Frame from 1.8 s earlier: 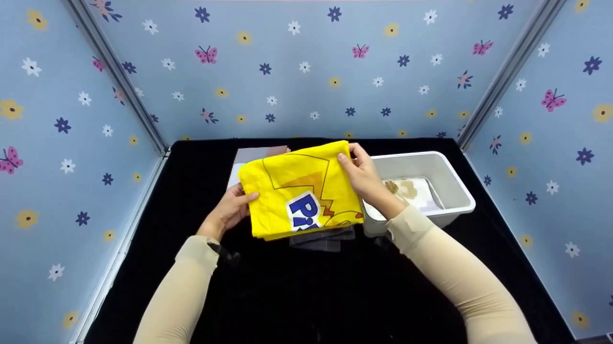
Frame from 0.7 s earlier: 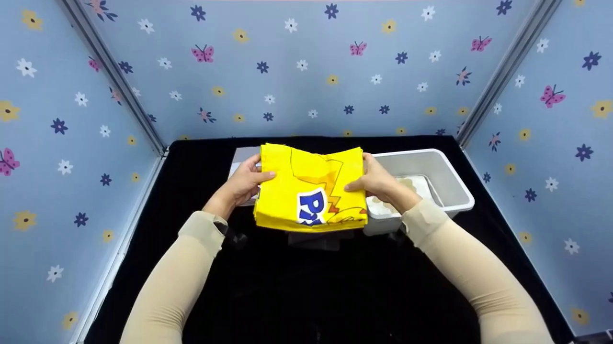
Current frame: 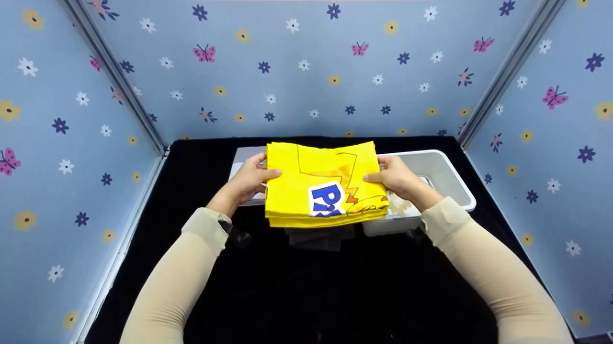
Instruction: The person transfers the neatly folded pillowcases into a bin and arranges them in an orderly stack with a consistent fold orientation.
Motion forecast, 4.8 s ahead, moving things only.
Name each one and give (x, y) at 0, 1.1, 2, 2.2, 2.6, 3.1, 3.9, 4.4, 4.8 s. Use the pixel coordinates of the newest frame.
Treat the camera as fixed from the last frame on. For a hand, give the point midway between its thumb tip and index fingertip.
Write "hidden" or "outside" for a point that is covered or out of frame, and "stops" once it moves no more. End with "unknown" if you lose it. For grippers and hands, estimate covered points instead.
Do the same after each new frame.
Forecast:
yellow Pikachu pillowcase: (325, 184) (352, 175) (368, 173) (370, 176) (379, 178) (390, 174) (402, 175) (410, 179) (414, 181)
left hand: (275, 157) (299, 149) (315, 148) (318, 153) (325, 157) (338, 154) (352, 159) (360, 165) (366, 169)
right hand: (355, 167) (382, 157) (397, 154) (399, 158) (406, 160) (418, 155) (430, 150) (437, 153) (443, 157)

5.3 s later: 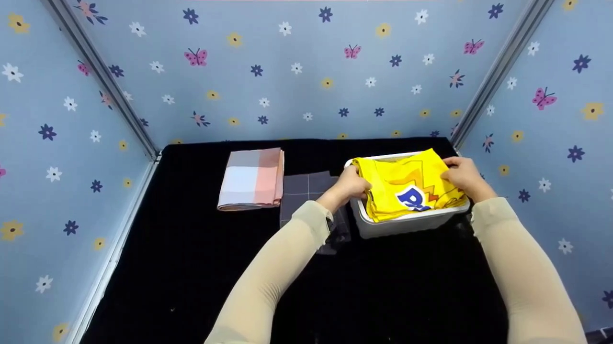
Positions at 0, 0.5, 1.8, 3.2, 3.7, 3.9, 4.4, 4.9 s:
left hand: (363, 178) (363, 175) (330, 173) (295, 184) (285, 188) (282, 190) (278, 196) (276, 205)
right hand: (433, 164) (433, 165) (400, 164) (370, 175) (363, 175) (359, 176) (349, 179) (337, 182)

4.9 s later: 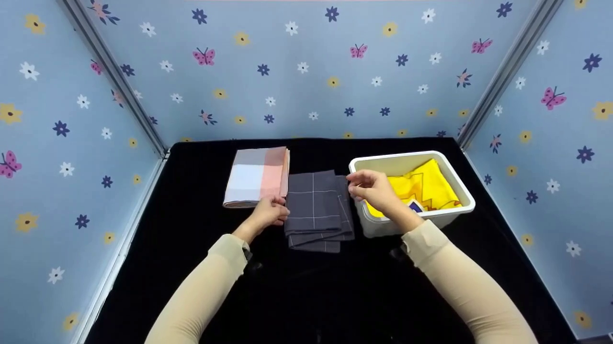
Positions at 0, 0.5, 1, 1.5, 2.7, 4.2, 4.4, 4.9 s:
dark gray grid-patterned pillowcase: (318, 210) (318, 210) (318, 210) (318, 210) (317, 208) (306, 204) (301, 205) (289, 205)
left hand: (281, 203) (281, 210) (282, 209) (282, 209) (294, 205) (291, 189) (288, 190) (274, 191)
right hand: (341, 181) (328, 188) (319, 198) (320, 208) (325, 217) (317, 209) (317, 206) (318, 198)

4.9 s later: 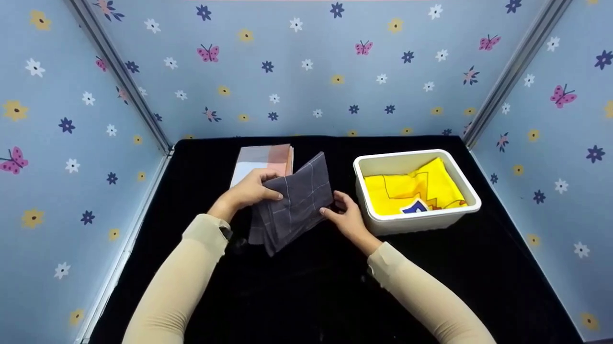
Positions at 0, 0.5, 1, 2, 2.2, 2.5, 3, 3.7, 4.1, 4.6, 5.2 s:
dark gray grid-patterned pillowcase: (292, 203) (285, 207) (286, 209) (297, 206) (302, 204) (311, 204) (320, 201) (327, 194) (331, 188) (338, 185) (342, 182)
left hand: (277, 189) (267, 192) (261, 185) (258, 185) (262, 187) (267, 190) (275, 194) (290, 195) (301, 192) (308, 188) (302, 176)
right hand: (322, 196) (318, 194) (312, 202) (319, 190) (321, 188) (326, 183) (330, 178) (334, 169) (340, 162) (353, 156) (368, 155)

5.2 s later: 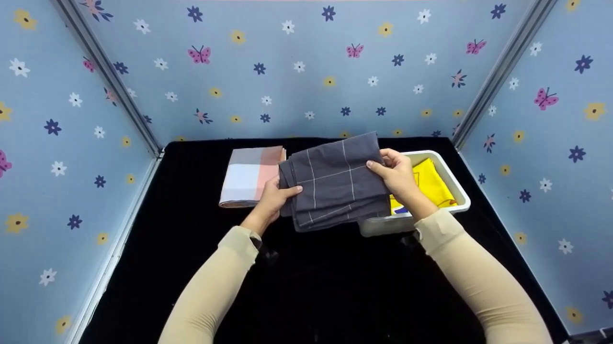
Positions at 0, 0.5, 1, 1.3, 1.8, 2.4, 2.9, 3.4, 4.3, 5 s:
dark gray grid-patterned pillowcase: (335, 183) (337, 180) (343, 179) (347, 178) (360, 174) (371, 168) (385, 165) (397, 166) (406, 178) (405, 182)
left hand: (295, 178) (295, 168) (302, 162) (307, 159) (317, 154) (328, 150) (340, 149) (354, 152) (362, 168) (365, 179)
right hand: (361, 156) (367, 155) (372, 158) (376, 162) (388, 159) (399, 151) (410, 147) (421, 146) (427, 165) (428, 169)

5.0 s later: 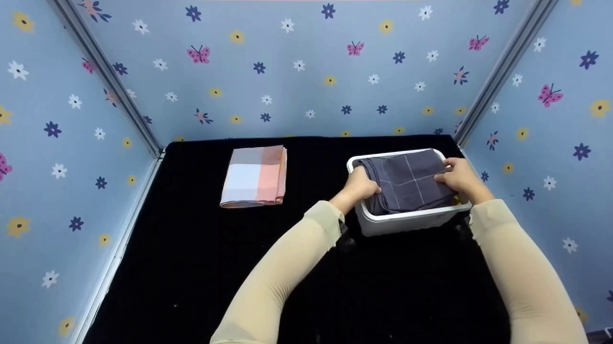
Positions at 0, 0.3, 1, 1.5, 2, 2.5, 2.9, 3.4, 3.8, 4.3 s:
left hand: (366, 179) (365, 179) (345, 177) (331, 179) (321, 183) (308, 185) (297, 185) (288, 186) (274, 187) (251, 185)
right hand: (430, 168) (430, 167) (411, 164) (392, 167) (375, 172) (363, 176) (357, 178) (350, 183) (349, 188) (350, 189)

